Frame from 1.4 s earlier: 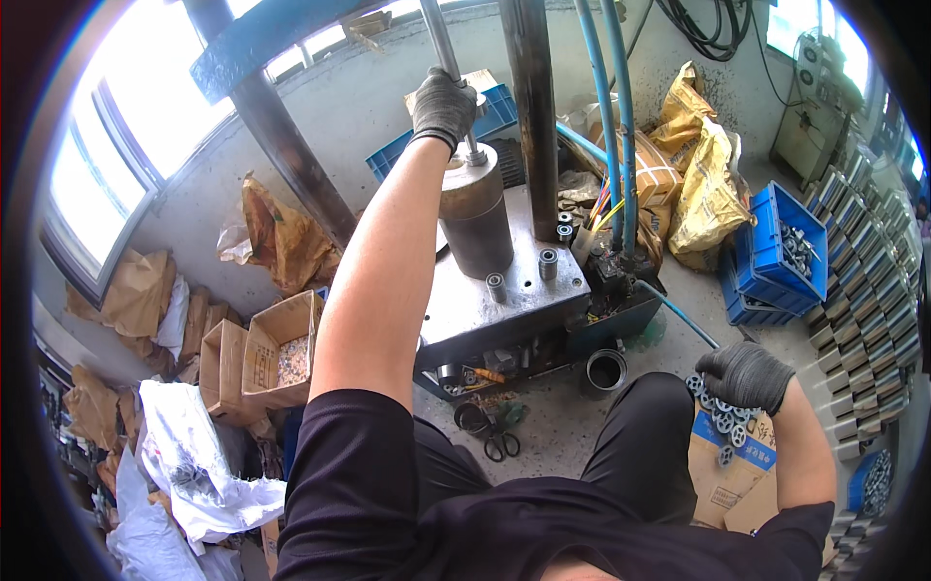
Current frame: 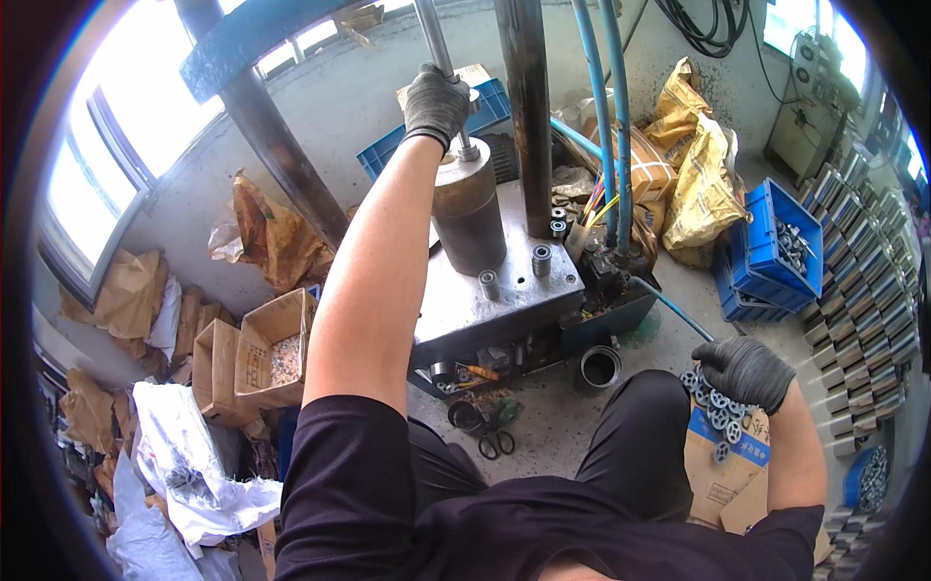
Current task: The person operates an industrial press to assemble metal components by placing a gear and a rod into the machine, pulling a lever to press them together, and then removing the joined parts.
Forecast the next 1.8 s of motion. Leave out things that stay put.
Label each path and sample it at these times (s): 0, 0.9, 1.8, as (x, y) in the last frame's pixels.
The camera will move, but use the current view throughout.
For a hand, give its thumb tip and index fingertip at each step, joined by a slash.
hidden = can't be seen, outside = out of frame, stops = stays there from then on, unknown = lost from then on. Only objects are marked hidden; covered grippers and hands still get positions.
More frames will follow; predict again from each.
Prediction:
steel rod with fitted gear: (445, 70) (438, 74) (483, 325)
blue press lever: (678, 311) (677, 225) (665, 299)
left hand: (460, 79)/(447, 78) (465, 82)/(450, 81) (450, 292)/(480, 289)
right hand: (709, 373)/(702, 357) (689, 126)/(687, 114) (713, 305)/(711, 292)

